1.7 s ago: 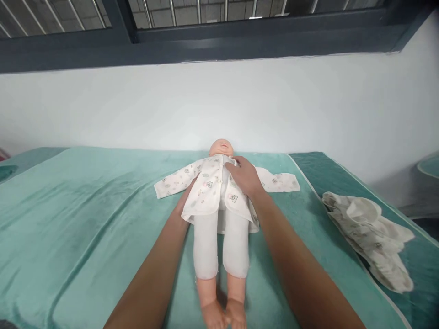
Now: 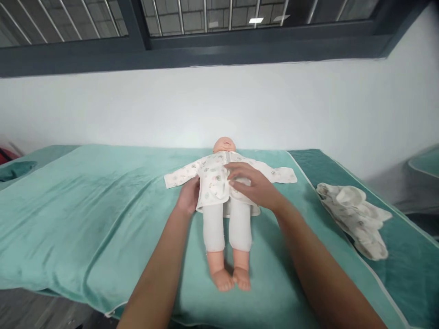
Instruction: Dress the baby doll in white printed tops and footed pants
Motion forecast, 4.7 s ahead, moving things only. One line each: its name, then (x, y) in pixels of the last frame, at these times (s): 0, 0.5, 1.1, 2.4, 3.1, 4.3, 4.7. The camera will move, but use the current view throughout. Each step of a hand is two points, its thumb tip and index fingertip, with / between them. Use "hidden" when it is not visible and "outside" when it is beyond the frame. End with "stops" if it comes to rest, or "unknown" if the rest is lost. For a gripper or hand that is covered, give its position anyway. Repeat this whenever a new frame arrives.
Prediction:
white printed baby pants: (355, 215) (352, 207) (324, 301) hidden outside (194, 292) (216, 274)
left hand: (200, 176)/(206, 173) (203, 200)/(206, 194) (308, 307)/(289, 230) (216, 256)/(220, 154) (230, 196)/(243, 175) (218, 201)/(231, 179) (215, 201)/(235, 176)
right hand: (232, 185)/(229, 185) (353, 229)/(355, 213) (321, 230)/(303, 189) (237, 169)/(254, 189) (211, 231)/(215, 213) (215, 223)/(207, 206) (260, 176)/(217, 182)

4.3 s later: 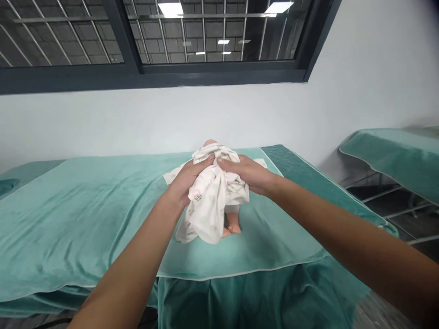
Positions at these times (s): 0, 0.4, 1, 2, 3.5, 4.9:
white printed baby pants: (211, 192) (219, 186) (221, 193) (226, 241) (216, 208) (214, 213)
left hand: (216, 159)/(221, 154) (215, 157)/(222, 152) (229, 175)/(231, 167) (237, 220)/(240, 218) (223, 186)/(218, 185) (223, 189)/(216, 192)
right hand: (217, 163)/(210, 166) (233, 142)/(213, 155) (240, 151)/(227, 154) (236, 222)/(229, 215) (237, 190)/(239, 190) (219, 193)/(222, 193)

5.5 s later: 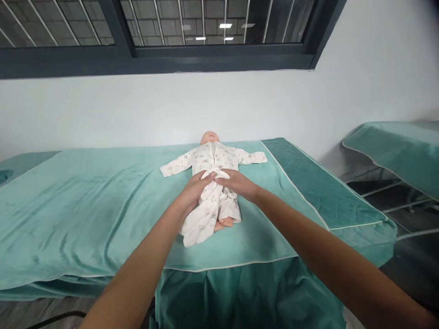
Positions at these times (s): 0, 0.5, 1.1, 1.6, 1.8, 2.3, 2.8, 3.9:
white printed baby pants: (211, 207) (214, 205) (218, 205) (227, 221) (235, 224) (221, 234) (219, 234) (208, 205)
left hand: (217, 175)/(218, 174) (215, 175)/(217, 176) (220, 184)/(221, 185) (221, 207)/(220, 204) (229, 225)/(224, 218) (215, 237)/(210, 235) (206, 224)/(206, 225) (193, 186)/(195, 184)
right hand: (214, 182)/(212, 180) (213, 188)/(208, 184) (217, 182)/(220, 181) (214, 197)/(214, 198) (217, 200)/(216, 202) (216, 209)/(217, 209) (216, 209)/(215, 210) (213, 187)/(212, 187)

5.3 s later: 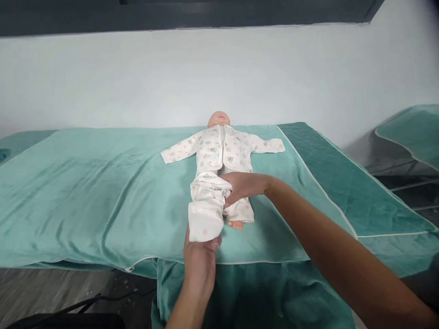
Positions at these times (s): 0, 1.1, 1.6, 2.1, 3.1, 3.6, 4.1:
white printed baby top: (223, 149) (223, 149) (223, 149) (223, 149) (221, 138) (221, 149) (222, 152)
left hand: (212, 224)/(205, 216) (195, 192)/(193, 192) (203, 205)/(200, 219) (196, 190)/(195, 198) (210, 156)/(212, 157) (163, 157)/(164, 162) (163, 169)/(161, 172)
right hand: (227, 209)/(211, 194) (220, 203)/(215, 193) (219, 187)/(217, 188) (219, 185)/(220, 182) (228, 159)/(231, 164) (284, 157)/(286, 163) (291, 174)/(292, 179)

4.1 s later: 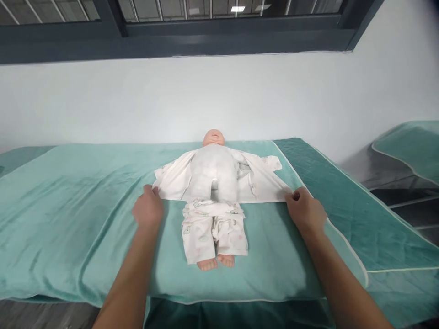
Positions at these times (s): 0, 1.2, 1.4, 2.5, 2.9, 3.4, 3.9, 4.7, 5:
white printed baby top: (216, 174) (247, 158) stops
white printed baby pants: (215, 228) (214, 231) (214, 230) (215, 214) (215, 210) (214, 211) (217, 212) stops
left hand: (156, 190)/(154, 192) (190, 212)/(185, 210) (190, 209)/(183, 210) (191, 181)/(187, 183) (191, 170)/(186, 172) (194, 177)/(196, 171) unknown
right hand: (290, 195)/(291, 200) (234, 213)/(238, 213) (234, 207)/(237, 212) (235, 176)/(237, 179) (228, 164)/(232, 170) (236, 183)/(233, 178) (238, 173)/(239, 169) (231, 170)/(229, 163) (234, 172)/(230, 168)

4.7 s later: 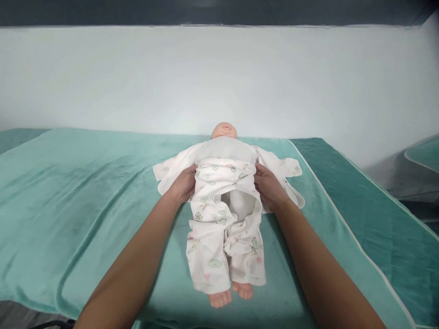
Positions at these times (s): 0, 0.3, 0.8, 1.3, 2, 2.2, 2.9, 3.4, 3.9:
white printed baby pants: (226, 220) (225, 221) (225, 222) (226, 226) (226, 216) (226, 212) stops
left hand: (210, 172)/(213, 170) (203, 174)/(202, 168) (207, 170)/(206, 167) (211, 171)/(204, 172) (206, 149)/(201, 152) (204, 149)/(200, 151) (209, 150)/(209, 149) (212, 146)/(209, 150) (211, 148)/(217, 145)
right hand: (245, 175)/(241, 165) (248, 177)/(242, 170) (252, 174)/(253, 169) (242, 178)/(246, 172) (232, 147)/(239, 151) (235, 145)/(243, 152) (235, 151)/(236, 150) (234, 149)/(238, 151) (237, 149)/(230, 146)

